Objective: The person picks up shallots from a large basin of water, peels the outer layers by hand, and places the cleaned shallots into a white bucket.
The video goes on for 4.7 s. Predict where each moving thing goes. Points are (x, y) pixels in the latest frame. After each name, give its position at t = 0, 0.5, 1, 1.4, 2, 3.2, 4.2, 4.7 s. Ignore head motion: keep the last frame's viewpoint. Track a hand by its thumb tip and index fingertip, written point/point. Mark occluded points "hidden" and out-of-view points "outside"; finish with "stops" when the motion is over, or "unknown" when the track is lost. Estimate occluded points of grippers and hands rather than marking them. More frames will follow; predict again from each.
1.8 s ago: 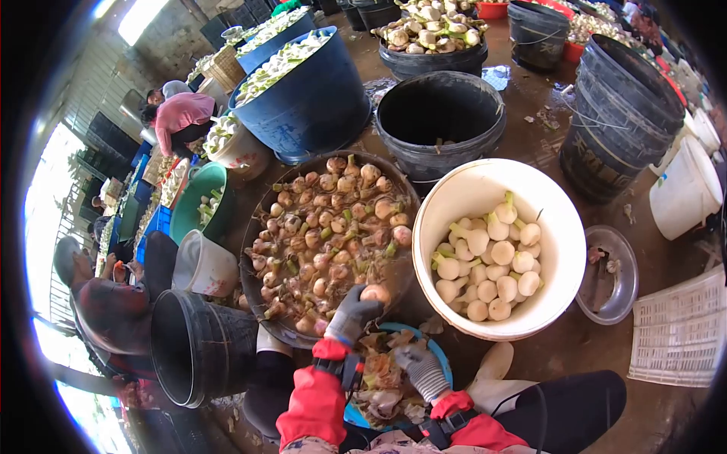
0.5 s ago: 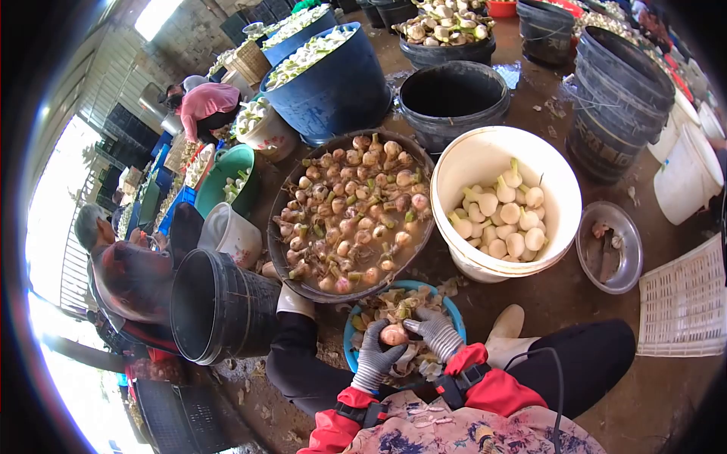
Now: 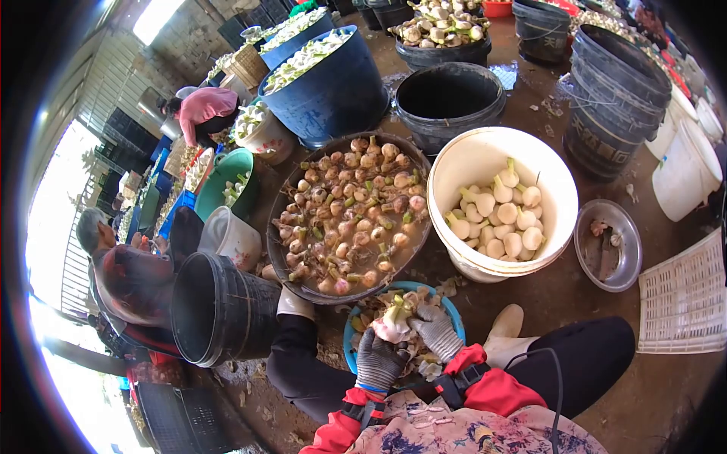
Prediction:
shallot bulb: (391, 328) (386, 326) (379, 321) (359, 341) (364, 324) hidden hidden hidden
left hand: (388, 338)/(395, 322) (395, 332)/(377, 314) (393, 328)/(366, 317) (348, 333)/(358, 325) (351, 319)/(353, 313) (390, 295)/(387, 296) (494, 231)/(487, 225) (444, 214)/(441, 220)
right hand: (411, 319)/(411, 309) (404, 318)/(399, 315) (396, 332)/(393, 326) (423, 307)/(420, 302) (397, 338)/(401, 339) (406, 318)/(408, 317) (423, 294)/(421, 299) (425, 316)/(420, 312)

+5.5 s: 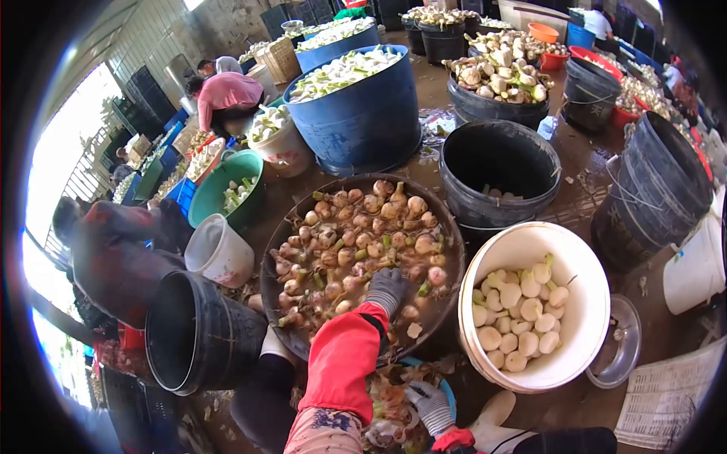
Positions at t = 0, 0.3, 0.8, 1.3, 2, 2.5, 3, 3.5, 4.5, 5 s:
shallot bulb with long green stem: hidden (400, 300) (366, 407) (376, 422) (348, 425) (341, 417) (317, 413) (544, 283) (566, 326) (566, 326)
left hand: (401, 287)/(403, 282) (393, 292)/(396, 285) (382, 426)/(360, 397) (381, 441)/(368, 412) (308, 409)/(341, 406) (321, 410)/(336, 404) (295, 394)/(320, 388) (399, 317)/(405, 313) (381, 418)/(379, 395) (387, 434)/(379, 414)
right hand: (408, 391)/(410, 384) (407, 381)/(411, 374) (374, 415)/(376, 399) (387, 422)/(383, 407) (366, 432)/(369, 421) (376, 428)/(375, 418) (395, 427)/(392, 418) (383, 416)/(388, 408) (394, 411)/(392, 398) (399, 411)/(393, 400)

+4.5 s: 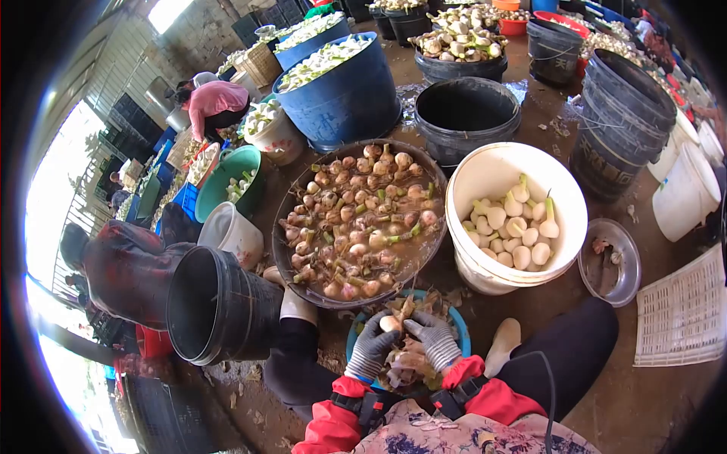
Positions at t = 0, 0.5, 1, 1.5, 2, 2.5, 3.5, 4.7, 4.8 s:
shallot bulb: (390, 323) (397, 337) (396, 333) (382, 325) (354, 346) (389, 343) (482, 203) hidden hidden
left hand: (396, 332)/(391, 314) (404, 347)/(393, 327) (394, 336)/(386, 318) (384, 323)/(375, 320) (331, 336)/(350, 329) (373, 343)/(375, 336) (438, 229)/(443, 213) (405, 337)/(392, 311) (407, 343)/(392, 316)
right hand: (407, 323)/(404, 314) (412, 329)/(405, 319) (407, 322)/(403, 317) (402, 329)/(398, 320) (427, 312)/(420, 305) (400, 330)/(398, 315) (394, 353)/(390, 345) (406, 320)/(407, 303) (406, 323)/(406, 306)

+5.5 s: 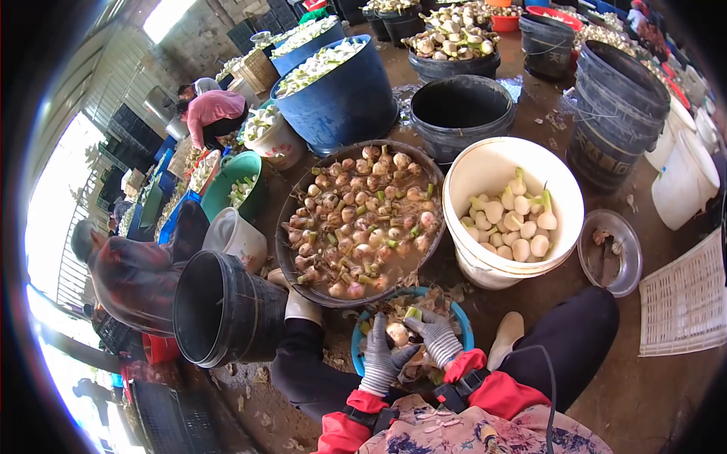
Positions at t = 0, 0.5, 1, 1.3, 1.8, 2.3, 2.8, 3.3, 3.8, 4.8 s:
shallot bulb: (398, 333) (390, 322) (366, 329) (377, 338) (393, 338) (364, 326) hidden hidden hidden hidden
shallot bulb: hidden hidden hidden hidden hidden hidden hidden (382, 277) (397, 339) (387, 332)
left hand: (403, 340)/(388, 321) (376, 319)/(379, 315) (357, 330)/(357, 327) (367, 334)/(362, 339) (382, 337)/(377, 334) (345, 328)/(355, 321) (402, 268)/(398, 261) (383, 275)/(380, 268) (410, 346)/(390, 317) (377, 324)/(370, 314)
right hand: (406, 320)/(403, 314) (407, 319)/(403, 310) (431, 302)/(429, 289) (402, 335)/(401, 320) (409, 329)/(401, 315) (413, 333)/(408, 326) (400, 336)/(403, 332) (405, 319)/(404, 316) (405, 326)/(403, 309) (403, 325)/(400, 316)

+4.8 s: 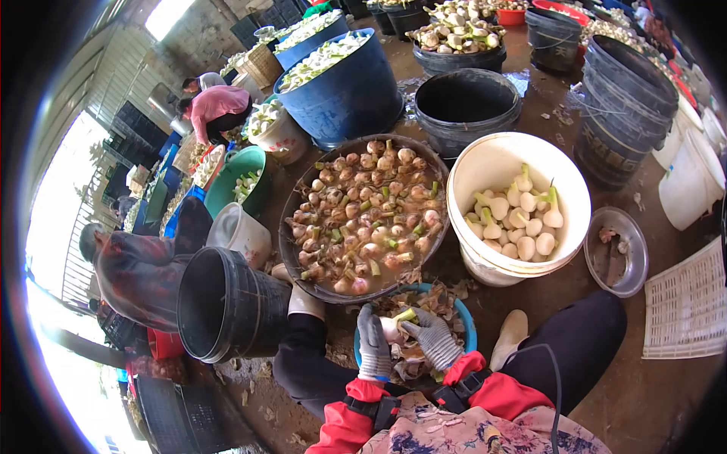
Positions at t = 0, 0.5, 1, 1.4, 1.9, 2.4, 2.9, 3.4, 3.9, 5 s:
shallot bulb: (389, 329) (380, 327) (374, 333) (366, 346) (367, 344) (379, 288) (479, 105) hidden hidden hidden
shallot bulb: hidden hidden hidden hidden hidden hidden hidden (408, 251) (402, 325) (387, 331)
left hand: (379, 322)/(373, 311) (339, 304)/(367, 309) (353, 322)/(369, 320) (348, 335)/(355, 335) (346, 330)/(366, 330) (348, 277)/(376, 276) (405, 204)/(403, 206) (405, 249)/(404, 243) (410, 336)/(396, 317) (378, 324)/(380, 314)
right hand: (404, 324)/(401, 314) (401, 335)/(397, 324) (402, 334)/(396, 324) (399, 338)/(400, 321) (422, 313)/(417, 301) (408, 332)/(406, 326) (415, 315)/(411, 310) (422, 306)/(419, 301) (407, 320)/(411, 304) (397, 335)/(394, 327)

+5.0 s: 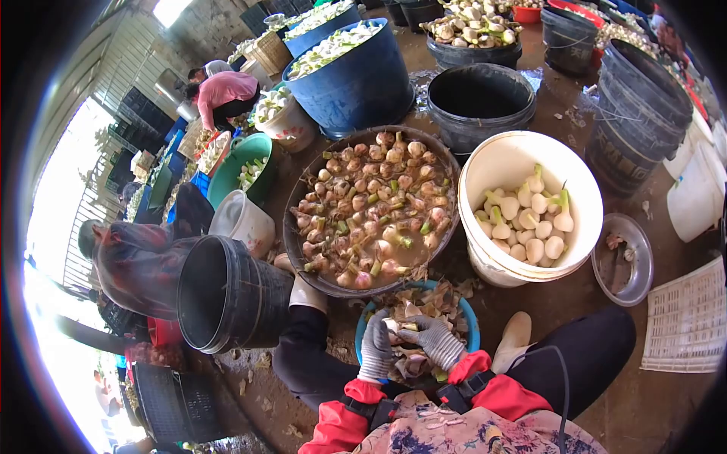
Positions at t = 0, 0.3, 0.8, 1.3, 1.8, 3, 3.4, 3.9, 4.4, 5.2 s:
shallot bulb: (391, 329) (396, 313) (367, 339) (383, 338) (384, 339) (385, 334) (438, 200) hidden hidden hidden
shallot bulb: hidden hidden hidden hidden hidden hidden hidden hidden (409, 313) (405, 344)
left hand: (382, 323)/(384, 312) (362, 285)/(382, 287) (354, 324)/(364, 322) (390, 329)/(388, 332) (375, 333)/(379, 329) (381, 337)/(380, 327) (405, 222)/(409, 208) (398, 275)/(400, 265) (413, 319)/(413, 305) (373, 330)/(380, 316)
right hand: (401, 334)/(398, 325) (399, 337)/(400, 327) (427, 314)/(426, 307) (399, 339)/(396, 317) (405, 330)/(406, 312) (393, 342)/(395, 331) (401, 345)/(399, 338) (407, 318)/(403, 315) (414, 308)/(415, 292) (413, 322)/(408, 310)

